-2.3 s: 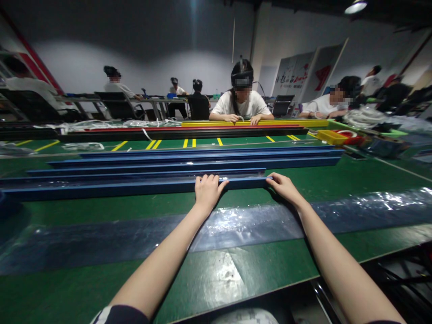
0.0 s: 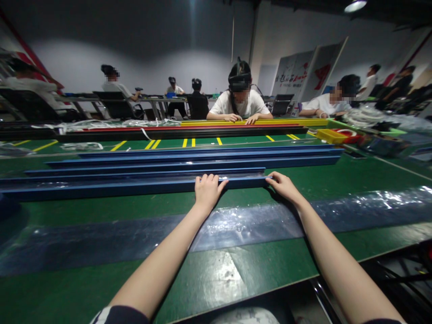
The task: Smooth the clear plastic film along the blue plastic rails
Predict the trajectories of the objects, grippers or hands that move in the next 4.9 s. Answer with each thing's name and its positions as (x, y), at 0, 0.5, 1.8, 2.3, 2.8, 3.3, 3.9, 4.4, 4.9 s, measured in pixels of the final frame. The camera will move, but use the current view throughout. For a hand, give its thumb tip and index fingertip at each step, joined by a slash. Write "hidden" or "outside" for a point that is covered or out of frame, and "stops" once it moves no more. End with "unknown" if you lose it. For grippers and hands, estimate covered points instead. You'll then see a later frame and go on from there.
right hand: (266, 179)/(268, 181) (266, 179)/(266, 180) (266, 179)/(267, 181) (266, 179)/(267, 181) (266, 179)/(267, 181) (266, 179)/(266, 181) (266, 179)/(264, 179) (265, 179)/(264, 177) (255, 179)/(254, 180)

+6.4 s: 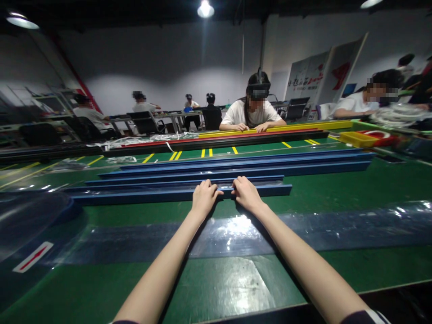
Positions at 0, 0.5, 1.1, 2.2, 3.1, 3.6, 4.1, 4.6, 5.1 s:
blue plastic rail lined with clear film: (181, 193) (193, 195) (197, 195) (197, 195) (206, 195) stops
left hand: (222, 192)/(216, 192) (245, 194)/(239, 189) (231, 192)/(226, 192) (233, 193)/(227, 193) (222, 195)/(216, 193) stops
right hand: (235, 191)/(233, 189) (260, 190)/(258, 189) (271, 190)/(271, 189) (246, 195)/(248, 190) (255, 194)/(254, 193) stops

